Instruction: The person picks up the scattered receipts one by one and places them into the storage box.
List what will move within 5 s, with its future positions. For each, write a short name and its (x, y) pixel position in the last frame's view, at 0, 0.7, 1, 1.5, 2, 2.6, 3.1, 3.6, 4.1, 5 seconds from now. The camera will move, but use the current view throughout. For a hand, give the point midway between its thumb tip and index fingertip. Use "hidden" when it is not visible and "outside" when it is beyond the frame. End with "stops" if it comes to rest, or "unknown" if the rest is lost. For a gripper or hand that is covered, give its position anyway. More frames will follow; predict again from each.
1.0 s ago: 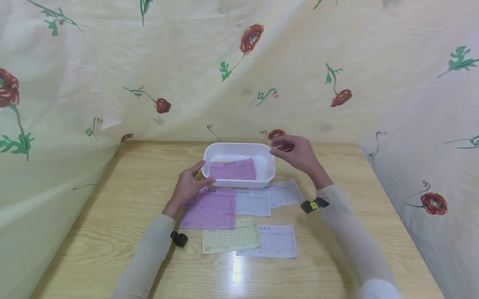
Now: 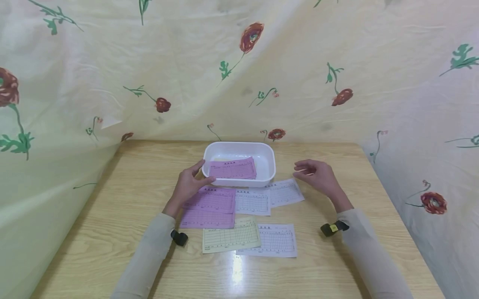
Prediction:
white paper receipt: (278, 194) (278, 194) (278, 194) (277, 194) (277, 194) (280, 194) (284, 193) (288, 192) (297, 190) (319, 180)
right hand: (302, 169) (303, 178) (303, 180) (301, 182) (301, 183) (305, 184) (312, 182) (317, 181) (326, 180) (354, 174)

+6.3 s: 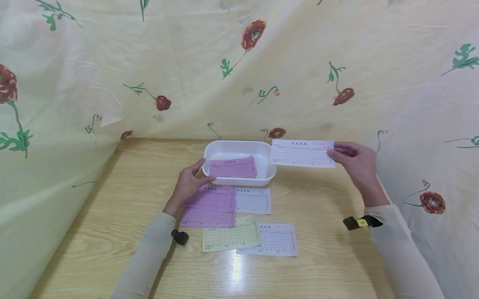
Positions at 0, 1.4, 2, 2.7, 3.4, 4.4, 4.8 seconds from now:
white paper receipt: (302, 154) (254, 149) (240, 153) (233, 159) (231, 165) stops
right hand: (339, 148) (286, 141) (270, 144) (260, 149) (256, 150) (278, 169) (288, 190)

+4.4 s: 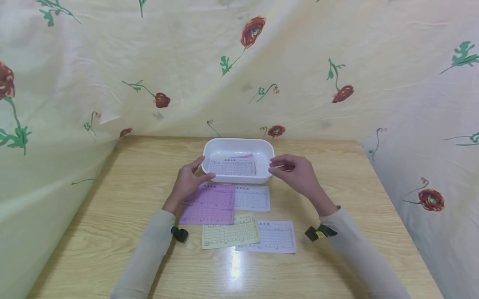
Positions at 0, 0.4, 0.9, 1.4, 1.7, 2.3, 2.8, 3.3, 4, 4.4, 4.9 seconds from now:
white paper receipt: (266, 237) (266, 237) (266, 237) (266, 237) (266, 237) (266, 236) (266, 236) (271, 234) (291, 224) (298, 216) (297, 197)
right hand: (277, 167) (287, 187) (296, 208) (300, 217) (300, 220) (297, 222) (295, 226) (300, 224) (319, 212) (327, 205) (331, 189)

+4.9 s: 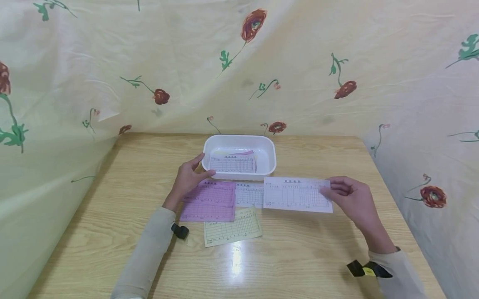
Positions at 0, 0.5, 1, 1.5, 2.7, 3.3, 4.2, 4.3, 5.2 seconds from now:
white paper receipt: (298, 194) (292, 180) (284, 164) (272, 151) (241, 144) (233, 153) (232, 162) stops
right hand: (332, 187) (327, 172) (318, 158) (305, 144) (269, 136) (259, 143) (256, 143) (258, 143) (278, 160)

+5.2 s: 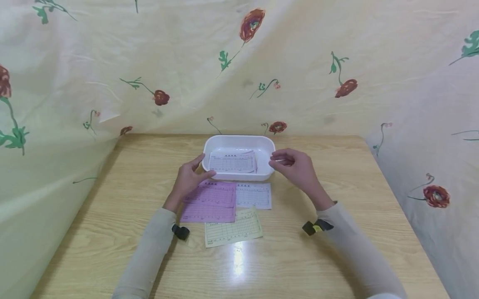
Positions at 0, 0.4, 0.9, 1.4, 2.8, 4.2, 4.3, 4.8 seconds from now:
yellow paper receipt: (234, 228) (234, 228) (234, 228) (234, 228) (234, 228) (265, 222) (267, 221) (277, 217)
right hand: (278, 160) (276, 180) (269, 201) (264, 211) (260, 216) (293, 209) (296, 208) (307, 203)

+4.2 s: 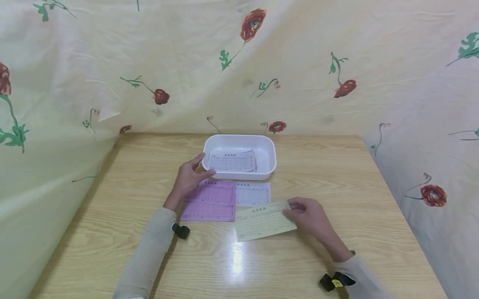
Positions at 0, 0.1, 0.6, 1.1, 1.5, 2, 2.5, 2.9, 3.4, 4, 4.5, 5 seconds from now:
yellow paper receipt: (264, 221) (267, 219) (277, 215) (278, 197) (276, 183) (272, 166) (263, 154) (251, 147) (241, 148) (232, 154) (231, 161) (231, 161)
right hand: (292, 208) (295, 207) (306, 202) (311, 189) (309, 176) (304, 161) (294, 150) (281, 142) (268, 141) (256, 146) (256, 146) (267, 146)

